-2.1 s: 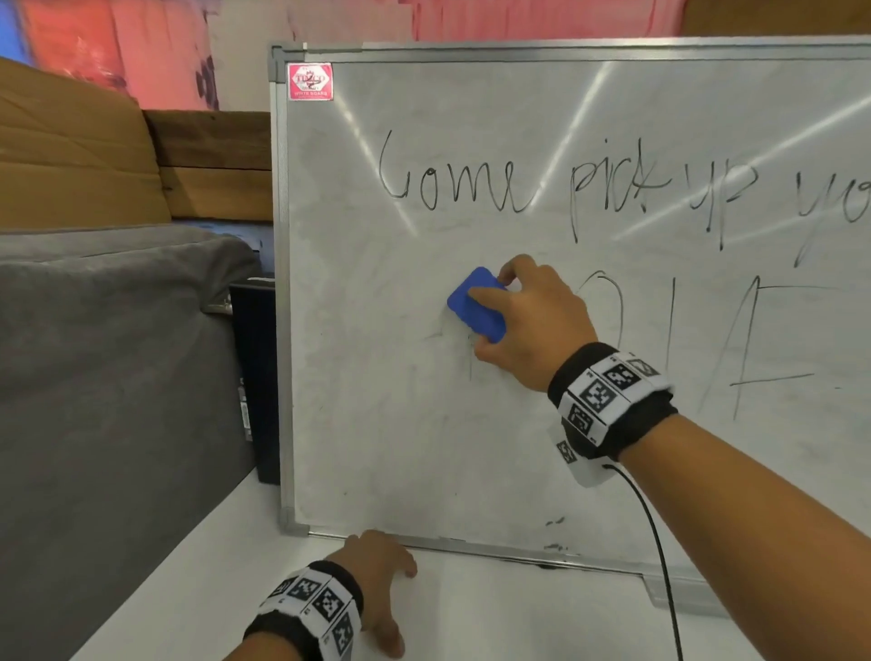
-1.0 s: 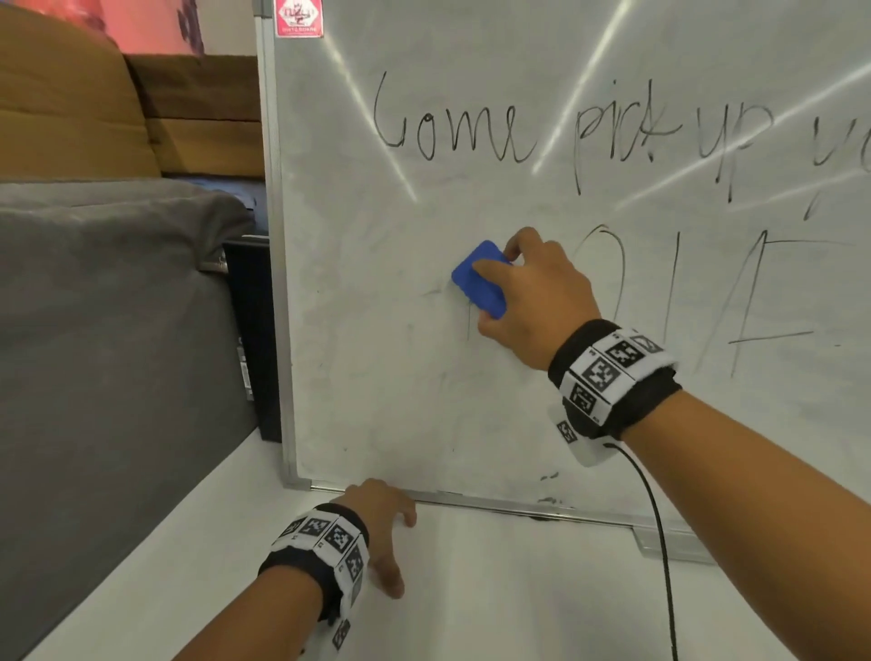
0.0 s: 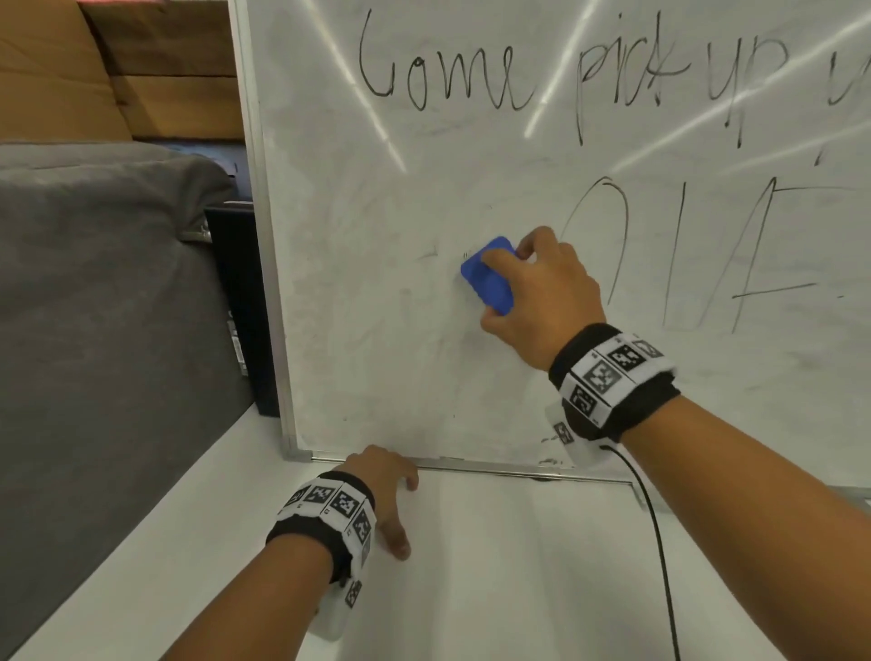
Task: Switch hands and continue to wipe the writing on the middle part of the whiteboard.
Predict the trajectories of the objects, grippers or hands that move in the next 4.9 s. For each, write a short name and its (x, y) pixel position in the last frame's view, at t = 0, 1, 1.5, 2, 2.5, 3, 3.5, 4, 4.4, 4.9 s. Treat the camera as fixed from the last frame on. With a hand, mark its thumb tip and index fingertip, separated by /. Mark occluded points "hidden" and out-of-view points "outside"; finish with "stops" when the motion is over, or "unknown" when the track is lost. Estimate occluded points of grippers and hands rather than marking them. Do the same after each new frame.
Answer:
blue board eraser: (491, 277) (538, 279) (582, 219) (592, 198) (595, 213) (566, 243) (559, 277) (552, 262) (543, 273) (538, 275)
left hand: (407, 558)/(414, 485) (551, 260)/(508, 225) (579, 250)/(582, 167) (581, 233)/(594, 172) (586, 250)/(596, 191) (553, 287)/(571, 234) (544, 316)/(561, 267) (541, 302)/(555, 253) (532, 316)/(546, 268) (521, 318)/(543, 276)
right hand: (487, 316)/(491, 268) (521, 333)/(550, 257) (634, 380)/(636, 346) (615, 441)/(603, 408) (620, 424)/(609, 394) (628, 417)/(618, 389) (633, 427)/(638, 370) stops

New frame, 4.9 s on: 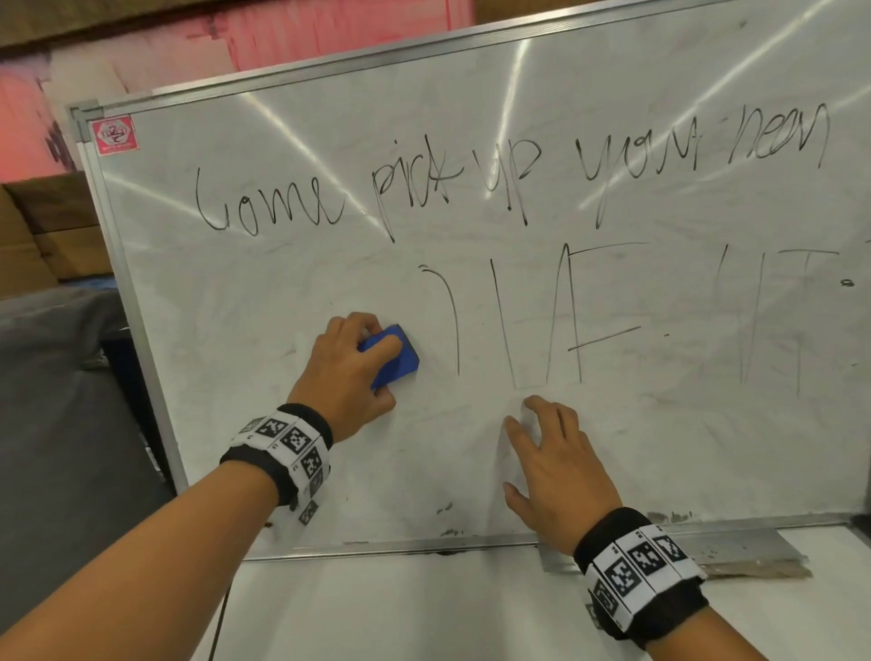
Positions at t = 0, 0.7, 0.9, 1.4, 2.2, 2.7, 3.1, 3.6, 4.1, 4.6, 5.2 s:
blue board eraser: (389, 357) (413, 301) (415, 289) (414, 288) (443, 364) (440, 367) (469, 316) (479, 293) (499, 339) (498, 359) (500, 365)
left hand: (381, 398)/(391, 358) (408, 338)/(416, 290) (411, 327)/(418, 278) (394, 330)/(421, 275) (419, 394)/(459, 356) (413, 395)/(453, 358) (446, 348)/(481, 303) (459, 327)/(491, 278) (472, 369)/(513, 330) (470, 392)/(514, 354) (481, 400)/(511, 353)
right hand: (505, 494)/(514, 430) (503, 498)/(515, 436) (502, 498)/(515, 438) (503, 496)/(515, 437) (499, 484)/(510, 424) (500, 484)/(511, 425) (498, 482)/(509, 424) (505, 487)/(511, 438) (511, 479)/(513, 438) (515, 474)/(519, 443) (530, 437)/(533, 431)

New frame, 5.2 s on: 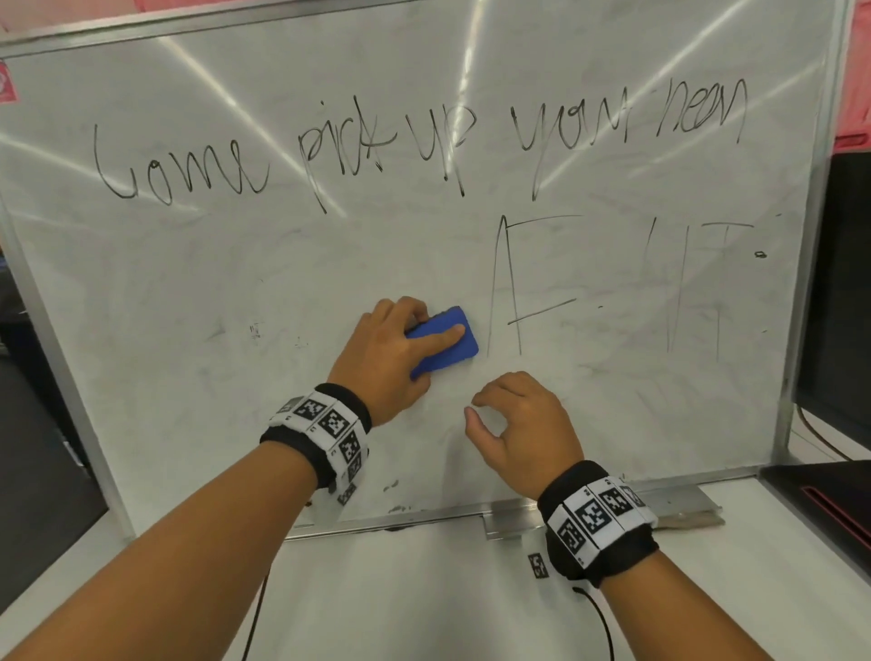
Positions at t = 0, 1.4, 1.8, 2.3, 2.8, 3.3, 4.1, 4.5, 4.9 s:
blue board eraser: (441, 341) (455, 344) (482, 365) (531, 364) (525, 380) (557, 334) (527, 354) (552, 341) (549, 349)
left hand: (423, 376)/(452, 328) (414, 320)/(430, 292) (403, 344)/(410, 289) (426, 345)/(417, 289) (463, 351)/(460, 290) (457, 355)/(456, 293) stops
right hand: (469, 410)/(474, 405) (432, 389)/(445, 328) (470, 403)/(477, 355) (516, 393)/(532, 347) (515, 409)/(524, 363) (539, 359)/(559, 316) (523, 382)/(532, 334) (533, 359)/(557, 316) (531, 366)/(557, 323)

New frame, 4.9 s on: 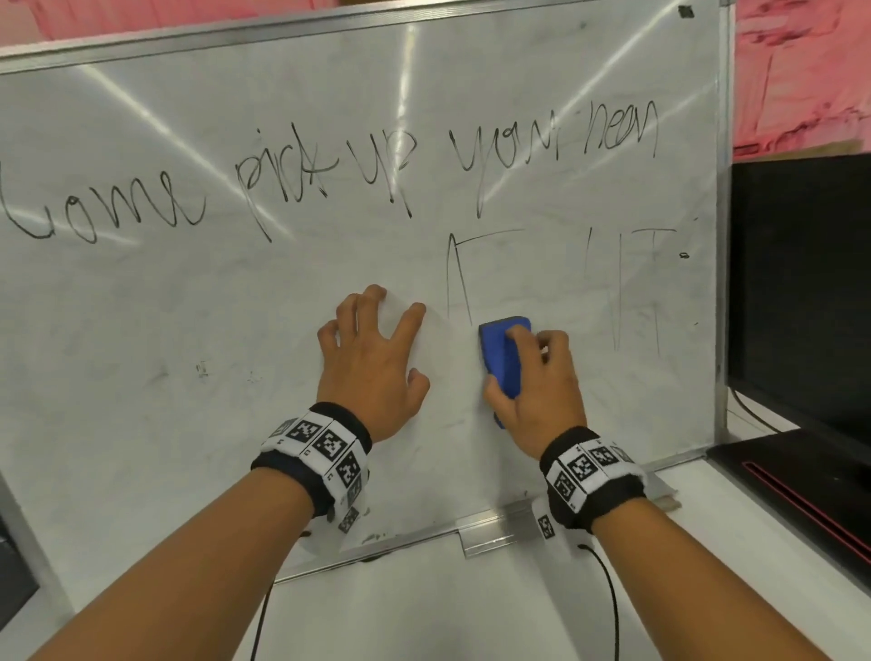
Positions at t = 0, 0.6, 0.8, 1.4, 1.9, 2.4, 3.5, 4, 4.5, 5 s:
blue board eraser: (506, 360) (500, 335) (482, 345) (469, 337) (457, 343) (454, 348) (496, 310) (470, 301) (435, 323) (461, 316)
left hand: (415, 372)/(412, 311) (397, 371)/(396, 311) (386, 366)/(379, 302) (386, 370)/(374, 301) (384, 373)/(375, 303) (378, 381)/(375, 313) (371, 396)/(374, 324) (370, 401)/(373, 327) (374, 396)/(365, 322) (380, 372)/(367, 297)
right hand: (491, 378)/(512, 334) (479, 356)/(505, 312) (468, 369)/(484, 323) (457, 366)/(469, 318) (450, 373)/(457, 325) (447, 377)/(456, 328) (481, 325)/(506, 281) (456, 320)/(476, 274) (432, 353)/(439, 302) (450, 336)/(463, 288)

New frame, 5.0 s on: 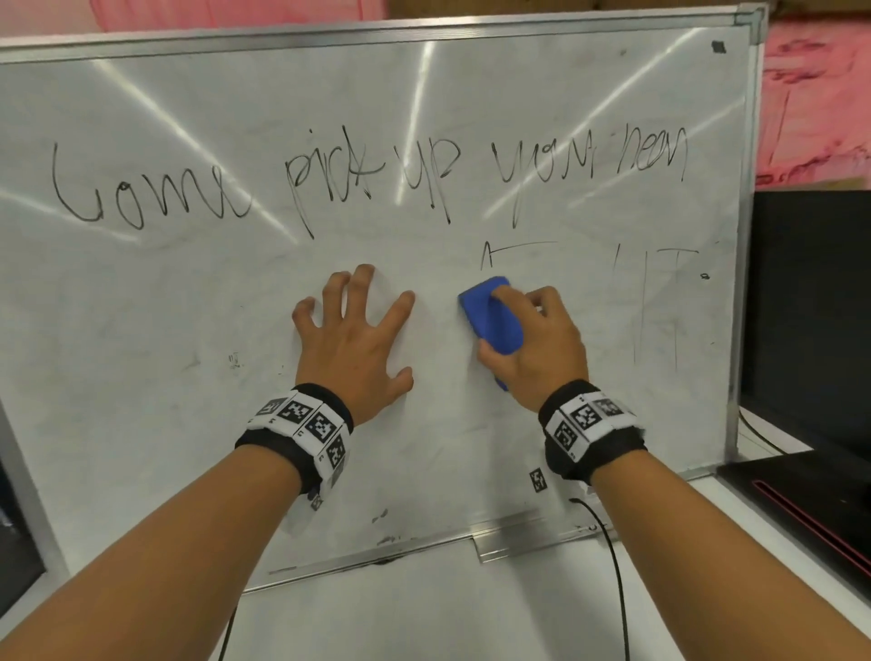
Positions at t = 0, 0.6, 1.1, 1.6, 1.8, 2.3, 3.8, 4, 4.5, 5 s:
blue board eraser: (493, 322) (510, 281) (487, 293) (502, 286) (492, 276) (513, 284) (591, 317) (588, 308) (615, 372) (629, 388)
left hand: (409, 373)/(402, 299) (415, 356)/(412, 281) (424, 343)/(421, 274) (430, 348)/(432, 285) (431, 353)/(433, 286) (440, 356)/(439, 284) (493, 351)/(499, 289) (498, 353)/(504, 290) (499, 357)/(503, 293) (503, 365)/(507, 301)
right hand: (481, 341)/(496, 294) (495, 295)/(516, 253) (479, 312)/(492, 263) (490, 307)/(505, 261) (479, 290)/(498, 244) (505, 310)/(517, 263) (576, 324)/(599, 287) (573, 316)/(598, 275) (597, 373)/(630, 340) (612, 385)/(649, 360)

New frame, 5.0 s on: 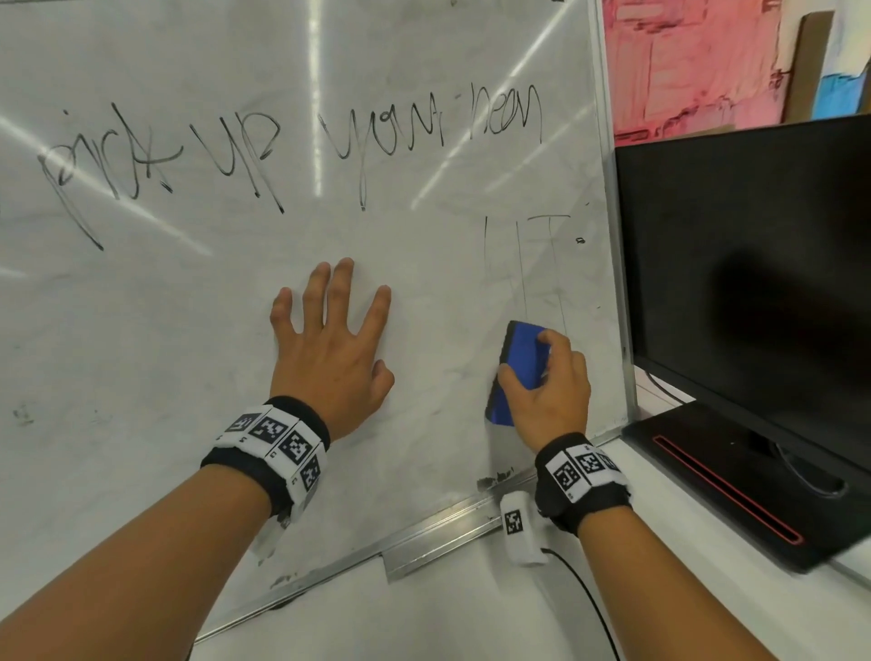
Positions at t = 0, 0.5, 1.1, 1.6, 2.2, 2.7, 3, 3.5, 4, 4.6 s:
blue board eraser: (520, 368) (524, 352) (502, 337) (482, 334) (523, 314) (520, 298) (500, 294) (517, 294) (491, 282) (479, 264)
left hand: (379, 365)/(374, 293) (393, 369)/(394, 301) (427, 356)/(428, 281) (428, 357)/(430, 281) (424, 354)/(426, 284) (420, 348)/(424, 279) (417, 345)/(420, 276) (417, 345)/(416, 277) (420, 329)/(419, 262) (417, 327)/(416, 260)
right hand: (503, 367)/(537, 335) (506, 351)/(539, 317) (487, 350)/(519, 302) (470, 364)/(493, 309) (501, 334)/(533, 290) (502, 333)/(528, 279) (486, 335)/(510, 275) (498, 326)/(528, 270) (482, 322)/(503, 260) (476, 306)/(491, 242)

